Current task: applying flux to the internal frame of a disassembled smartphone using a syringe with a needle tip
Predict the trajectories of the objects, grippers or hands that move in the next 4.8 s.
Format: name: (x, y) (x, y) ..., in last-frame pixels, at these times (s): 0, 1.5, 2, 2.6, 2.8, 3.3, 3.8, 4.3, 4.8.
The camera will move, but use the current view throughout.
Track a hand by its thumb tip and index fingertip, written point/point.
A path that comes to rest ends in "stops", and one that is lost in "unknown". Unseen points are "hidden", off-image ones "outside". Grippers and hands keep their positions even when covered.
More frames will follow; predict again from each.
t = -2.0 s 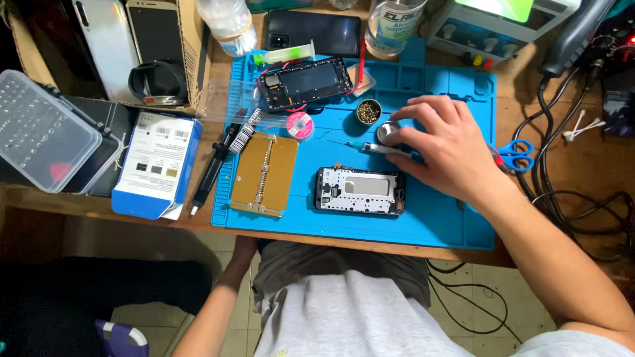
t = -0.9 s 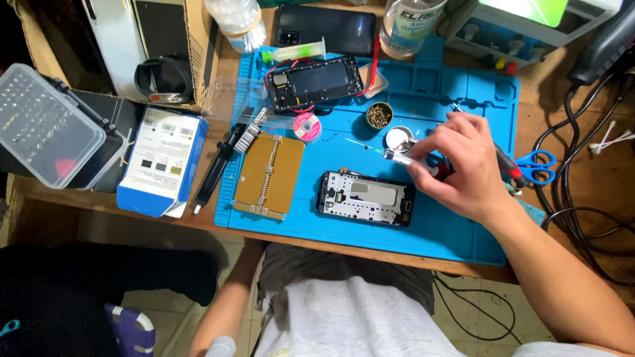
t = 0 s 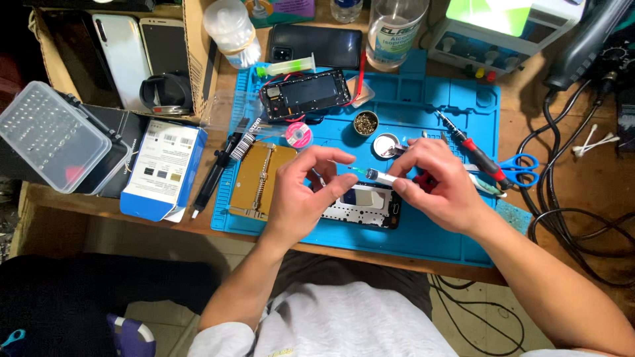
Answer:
clear syringe with green needle hub: (387, 178) (414, 167) (410, 172) (407, 171) (407, 170) (407, 170) (410, 170) (408, 176) (406, 184)
left hand: (359, 181)/(349, 162) (340, 170)/(331, 168) (339, 169)/(322, 158) (341, 171)/(324, 154) (342, 171)/(325, 154) (336, 171)/(323, 156) stops
right hand: (392, 181)/(391, 179) (414, 175)/(424, 160) (412, 181)/(422, 167) (409, 176)/(416, 163) (409, 176)/(416, 163) (410, 176)/(416, 163) (413, 177)/(420, 164) (412, 178)/(417, 170) (407, 190)/(413, 184)

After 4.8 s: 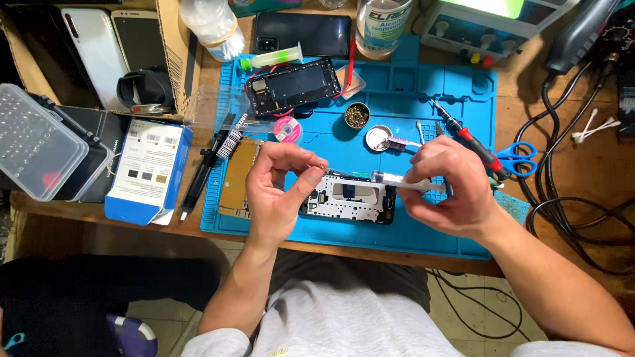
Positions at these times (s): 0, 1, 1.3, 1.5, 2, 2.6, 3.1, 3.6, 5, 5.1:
clear syringe with green needle hub: (399, 180) (400, 183) (395, 183) (393, 184) (393, 185) (389, 185) (386, 183) (384, 183) (376, 190) (376, 190)
left hand: (324, 169)/(308, 158) (323, 175)/(316, 171) (320, 179)/(315, 173) (317, 182)/(314, 175) (322, 186)/(317, 179) (321, 184)/(319, 180) (325, 182)/(316, 174) (326, 181)/(313, 178) (345, 197)/(335, 187) (344, 198)/(335, 188)
right hand: (400, 186)/(406, 182) (401, 188)/(401, 180) (399, 187)/(400, 177) (396, 187)/(397, 177) (398, 189)/(402, 176) (400, 190)/(396, 176) (397, 188)/(391, 175) (395, 191)/(390, 177) (391, 200)/(387, 182) (391, 200)/(387, 180)

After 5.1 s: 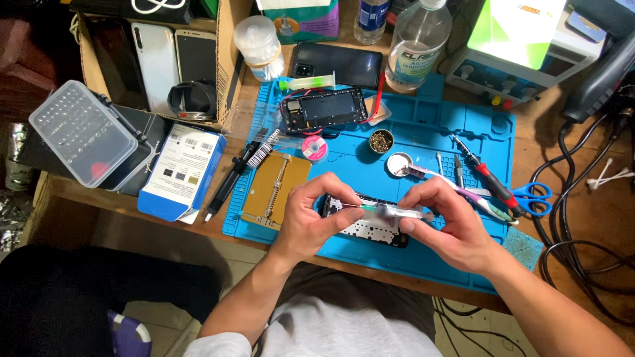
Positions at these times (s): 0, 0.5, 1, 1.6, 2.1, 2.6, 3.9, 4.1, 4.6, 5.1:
clear syringe with green needle hub: (396, 211) (402, 203) (416, 200) (414, 203) (414, 202) (413, 205) (412, 205) (414, 203) (419, 199) (420, 199)
left hand: (367, 215)/(358, 204) (342, 197)/(336, 189) (343, 188)/(342, 182) (349, 193)/(342, 185) (342, 192)/(339, 187) (342, 194)/(342, 191) (345, 195)/(335, 195) (340, 191)/(328, 194) (341, 184)/(340, 175) (338, 186)/(337, 184)
right hand: (408, 223)/(406, 204) (413, 214)/(410, 197) (425, 206)/(427, 191) (420, 209)/(422, 195) (420, 209)/(421, 194) (418, 213)/(417, 199) (420, 211)/(418, 197) (420, 211)/(420, 196) (425, 206)/(425, 191) (424, 207)/(425, 192)

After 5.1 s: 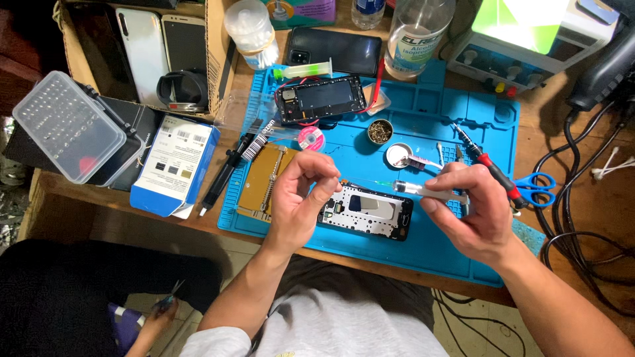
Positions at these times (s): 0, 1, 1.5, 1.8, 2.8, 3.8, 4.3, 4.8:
clear syringe with green needle hub: (420, 190) (417, 201) (414, 203) (408, 204) (395, 209) stops
left hand: (335, 178)/(334, 176) (349, 199)/(338, 193) (350, 207)/(340, 196) (350, 212)/(334, 201) (350, 216)/(339, 208) (358, 211)/(349, 202) (346, 205)/(334, 199) (344, 206)/(332, 200)
right hand: (424, 199)/(426, 184) (425, 207)/(424, 193) (421, 211)/(422, 198) (416, 214)/(415, 200) (401, 223)/(402, 206) (392, 224)/(385, 211) stops

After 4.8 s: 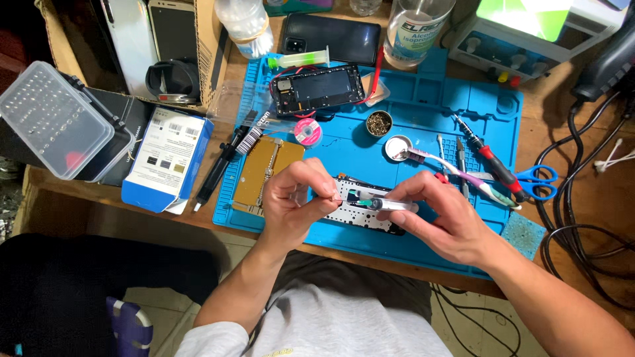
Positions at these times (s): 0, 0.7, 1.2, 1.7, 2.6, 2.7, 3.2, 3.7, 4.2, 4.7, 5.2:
left hand: (343, 202)/(330, 196) (345, 202)/(332, 198) (343, 202)/(333, 198) (358, 208)/(349, 200) (360, 215)/(345, 204) (357, 211)/(342, 197) (357, 208)/(344, 203) (359, 209)/(347, 203) (361, 216)/(342, 203) (355, 204)/(348, 189) (353, 197)/(350, 186)
right hand: (394, 217)/(388, 202) (394, 217)/(390, 202) (394, 218)/(389, 202) (397, 220)/(393, 204) (397, 219)/(393, 202) (397, 219)/(392, 202) (395, 219)/(391, 203) (395, 218)/(391, 203) (397, 217)/(391, 202) (401, 210)/(398, 195) (398, 212)/(400, 196)

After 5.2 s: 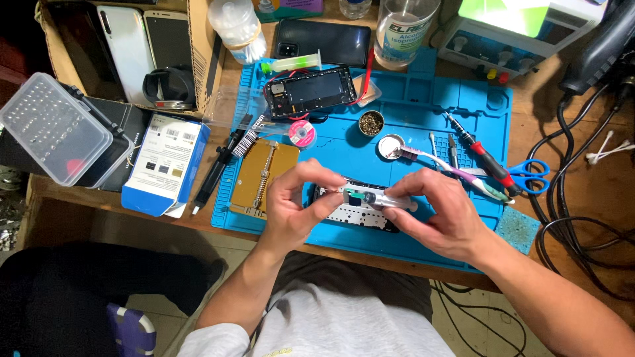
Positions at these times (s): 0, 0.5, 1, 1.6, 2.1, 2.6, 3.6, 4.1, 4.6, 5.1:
clear syringe with green needle hub: (385, 200) (385, 201) (385, 202) (369, 207) (358, 206) (344, 206) (322, 203) (335, 194) (359, 215) (367, 213)
left hand: (345, 196)/(342, 185) (349, 201)/(342, 191) (347, 201)/(340, 194) (343, 207)/(329, 200) (341, 198)/(328, 195) (324, 192)/(322, 189) (303, 166)/(316, 176) (315, 181)/(302, 186) (329, 179)/(349, 179) (343, 188)/(346, 183)
right hand: (391, 209)/(392, 193) (392, 209)/(392, 193) (390, 209)/(390, 194) (386, 226)/(379, 191) (378, 227)/(376, 195) (377, 222)/(376, 191) (375, 224)/(373, 193) (369, 226)/(365, 194) (362, 234)/(361, 221) (372, 230)/(375, 223)

